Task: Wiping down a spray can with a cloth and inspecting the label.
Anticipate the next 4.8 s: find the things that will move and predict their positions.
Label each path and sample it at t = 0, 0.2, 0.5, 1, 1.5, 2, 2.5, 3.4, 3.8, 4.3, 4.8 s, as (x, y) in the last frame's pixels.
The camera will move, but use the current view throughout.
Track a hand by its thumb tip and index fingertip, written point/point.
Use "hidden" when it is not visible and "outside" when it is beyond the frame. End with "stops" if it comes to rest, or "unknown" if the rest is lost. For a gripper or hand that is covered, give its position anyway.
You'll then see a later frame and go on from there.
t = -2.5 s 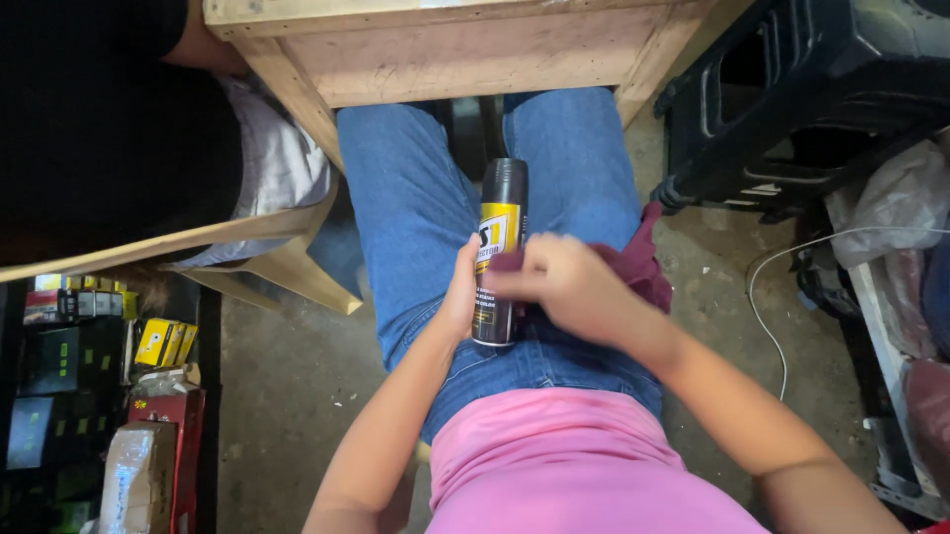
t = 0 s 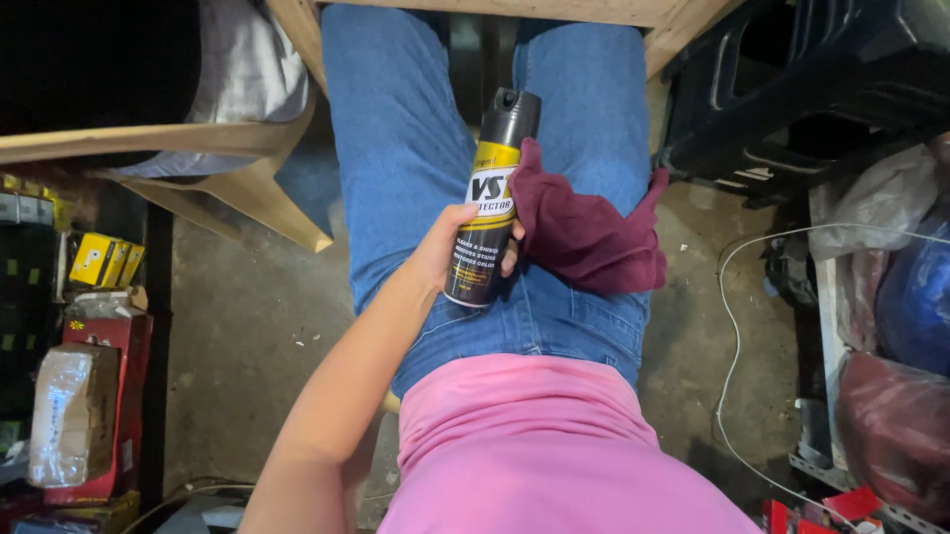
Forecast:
black and yellow spray can: (491, 200) (493, 201) (493, 205) (496, 200) (499, 210) (497, 205) (503, 206) (506, 212) (512, 214) (508, 205) (506, 205)
maroon cloth: (588, 231) (588, 231) (588, 231) (588, 231) (588, 231) (634, 250) (625, 260) (628, 264) (650, 237) (629, 256) (627, 258)
left hand: (465, 202)/(514, 219) (466, 204)/(513, 222) (466, 202)/(517, 228) (472, 200)/(518, 221) (484, 210)/(524, 239) (460, 181)/(524, 223) (478, 180)/(535, 196) (486, 183)/(531, 203) (484, 178)/(532, 242) (486, 179)/(535, 205) (484, 177)/(532, 203)

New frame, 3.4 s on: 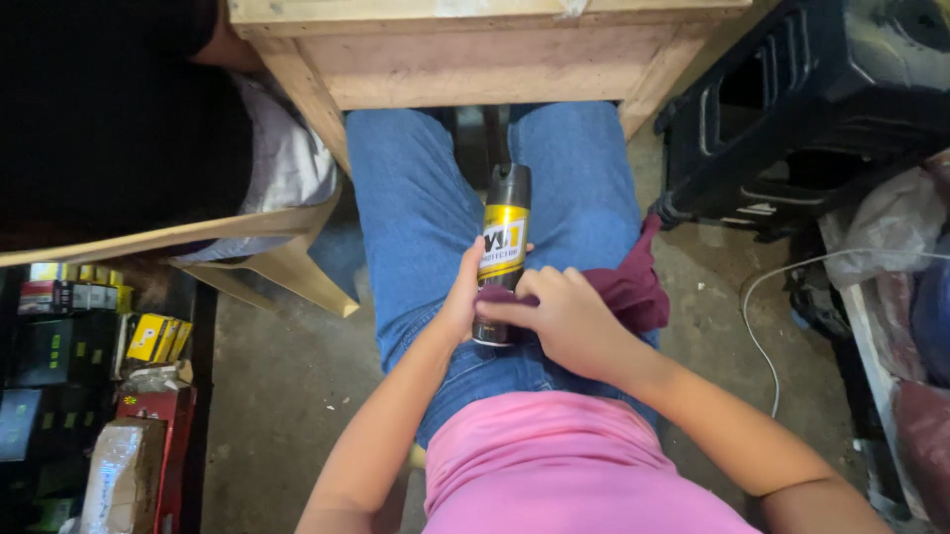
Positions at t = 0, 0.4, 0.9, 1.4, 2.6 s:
maroon cloth: (617, 291) (634, 264) (615, 283) (613, 285) (630, 272)
left hand: (479, 231)/(525, 244) (477, 226)/(527, 280) (478, 227)/(527, 246) (477, 226)/(525, 245) (472, 231)/(525, 270)
right hand: (524, 311)/(481, 309) (529, 231)/(496, 212) (506, 297)/(503, 276) (495, 292)/(502, 296) (519, 237)/(493, 228)

